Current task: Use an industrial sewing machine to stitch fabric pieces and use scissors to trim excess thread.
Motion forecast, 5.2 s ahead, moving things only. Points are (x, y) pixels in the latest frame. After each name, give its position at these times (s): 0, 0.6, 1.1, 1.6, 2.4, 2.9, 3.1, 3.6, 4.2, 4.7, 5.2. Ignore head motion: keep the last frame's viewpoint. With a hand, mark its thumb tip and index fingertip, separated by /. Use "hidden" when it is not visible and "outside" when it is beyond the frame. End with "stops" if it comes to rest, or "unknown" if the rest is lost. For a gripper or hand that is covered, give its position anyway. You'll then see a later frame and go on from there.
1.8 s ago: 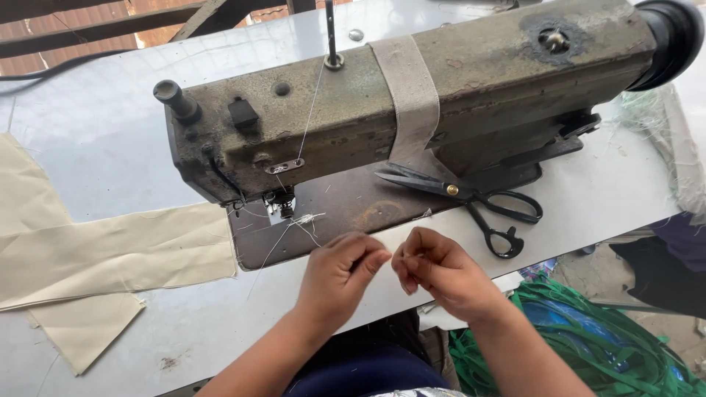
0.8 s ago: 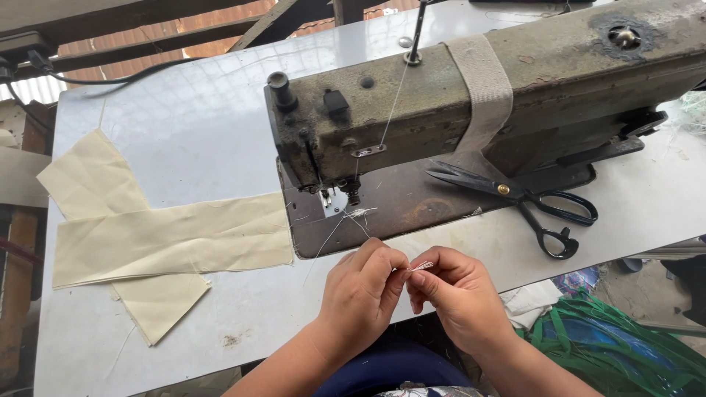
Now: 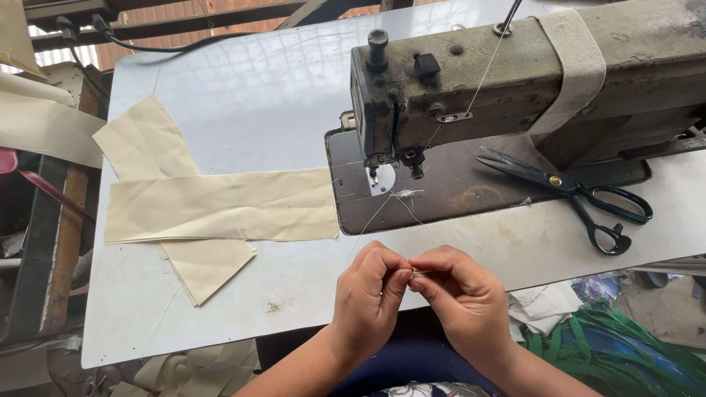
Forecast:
small round metal bobbin: hidden (364, 255) (374, 265) (376, 265) (368, 264) (363, 263) (361, 262) (367, 266) (368, 265) (363, 262) (373, 256)
small twisted wad of pale thread: (417, 273) (392, 264) (380, 268) (379, 267) (380, 269) (381, 270) (383, 266) (375, 265) (372, 265) (369, 268) hidden
left hand: (406, 269)/(406, 276) (362, 262)/(376, 243) (376, 273)/(381, 254) (378, 270)/(383, 253) (390, 276)/(393, 267) (352, 253)/(385, 277) (356, 277)/(374, 243) (362, 266)/(378, 251) (361, 264)/(373, 255) (362, 262)/(368, 255) (364, 255)/(358, 255)
right hand: (413, 281)/(411, 266) (405, 262)/(405, 276) (388, 266)/(387, 277) (388, 265)/(387, 272) (395, 270)/(394, 279) (392, 266)/(393, 271) (394, 263)/(396, 270) (389, 262)/(388, 271) (381, 265)/(378, 265) (377, 269)/(366, 256) (380, 259)/(378, 261)

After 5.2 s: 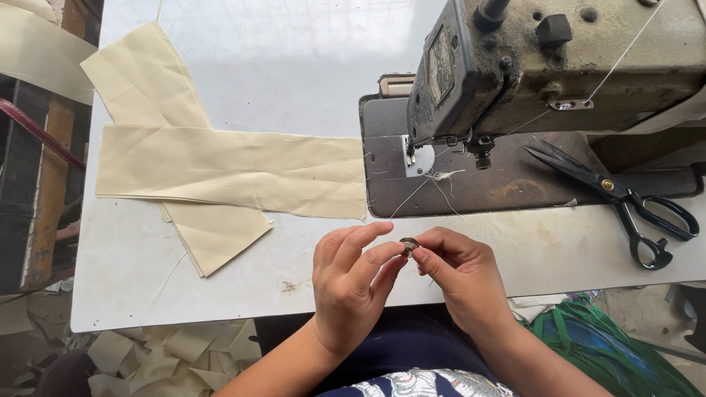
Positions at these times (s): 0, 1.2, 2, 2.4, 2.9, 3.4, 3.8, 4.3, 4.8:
small round metal bobbin: (409, 247) (401, 255) (409, 250) (414, 246) (414, 242) (434, 246) (483, 248) outside outside
small twisted wad of pale thread: hidden (408, 258) (408, 255) (417, 254) (432, 254) (448, 254) (496, 255) hidden hidden
left hand: (402, 247)/(398, 247) (403, 266)/(402, 237) (402, 259)/(402, 245) (406, 254)/(409, 260) (402, 260)/(400, 253) (432, 243)/(434, 238) (476, 247)/(480, 241) (447, 266)/(457, 255) (417, 267)/(427, 259)
right hand: (414, 250)/(410, 252) (417, 258)/(412, 252) (420, 252)/(413, 245) (423, 250)/(421, 245) (423, 247)/(421, 237) (446, 266)/(439, 242) (485, 260)/(486, 245) outside outside

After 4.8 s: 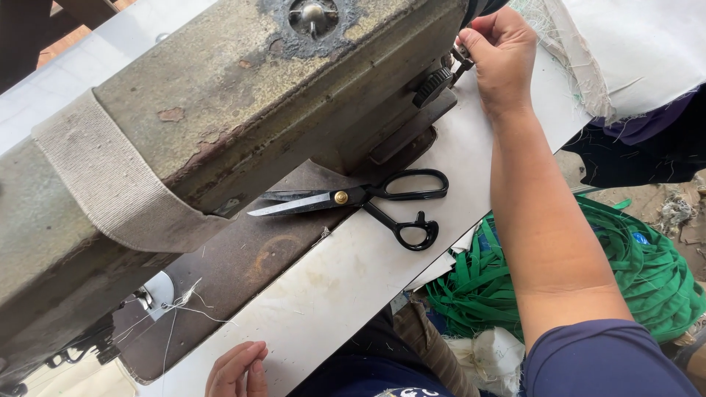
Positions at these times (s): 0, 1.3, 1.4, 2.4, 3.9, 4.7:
small round metal bobbin: (460, 53) (455, 45) (455, 49) (457, 45) hidden (294, 257)
small twisted wad of pale thread: hidden hidden hidden hidden (297, 276) (300, 314)
left hand: (255, 362)/(258, 348) (256, 370)/(270, 354) (260, 363)/(273, 352) (260, 363)/(273, 349) (285, 300)/(284, 308) (296, 315)/(290, 323)
right hand: (462, 33)/(470, 31) (467, 29)/(452, 35) (459, 26)/(453, 39) (464, 18)/(454, 26) (319, 262)/(298, 247) (354, 292)/(336, 277)

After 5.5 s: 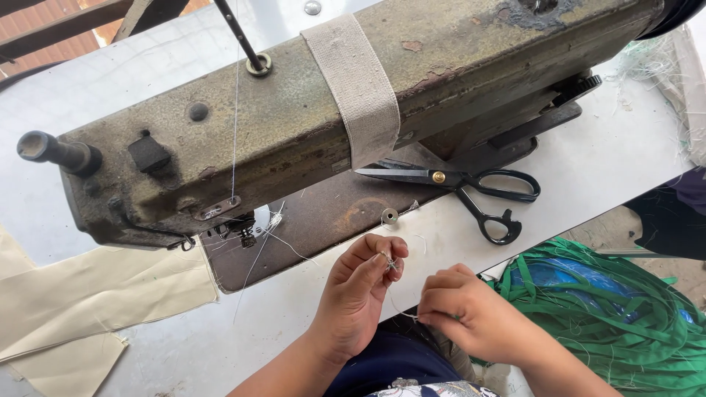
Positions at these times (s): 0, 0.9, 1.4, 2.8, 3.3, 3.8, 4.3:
small round metal bobbin: (389, 216) (389, 216) (389, 216) (389, 216) (395, 215) (425, 244) (429, 253)
small twisted wad of pale thread: (392, 266) (429, 269) (425, 267) hidden (432, 244) (438, 249) (436, 253)
left hand: (387, 255)/(385, 263) (424, 260)/(405, 245) (422, 261)/(403, 243) (426, 274)/(407, 301) (397, 223)/(404, 209) (422, 254)/(426, 231) (429, 266)/(429, 241)
right hand: (421, 314)/(428, 326) (456, 266)/(452, 232) (429, 269)/(426, 257) (430, 279)/(429, 284) (441, 242)/(439, 249) (453, 248)/(450, 254) (443, 251)/(440, 257)

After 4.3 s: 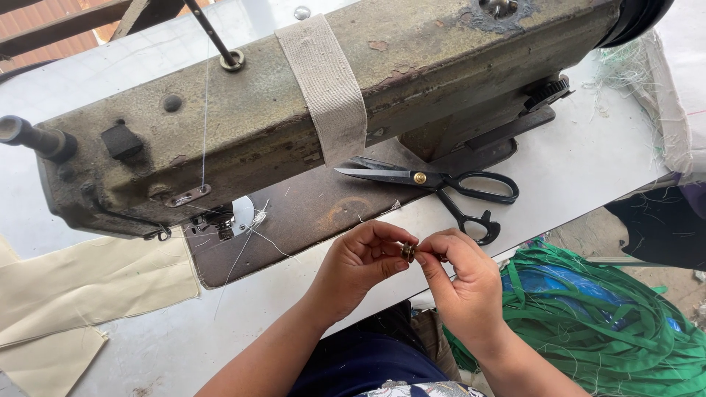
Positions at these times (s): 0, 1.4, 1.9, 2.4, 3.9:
small round metal bobbin: (408, 253) (409, 242) (407, 246) (414, 251) (556, 82)
left hand: (408, 265)/(409, 241) (407, 253)/(406, 237) (403, 249)/(404, 234) (411, 258)/(401, 244) (369, 273)/(375, 268)
right hand: (422, 251)/(420, 257) (415, 247)/(420, 248) (415, 268)/(417, 210) (414, 267)/(411, 230) (561, 59)/(562, 53)

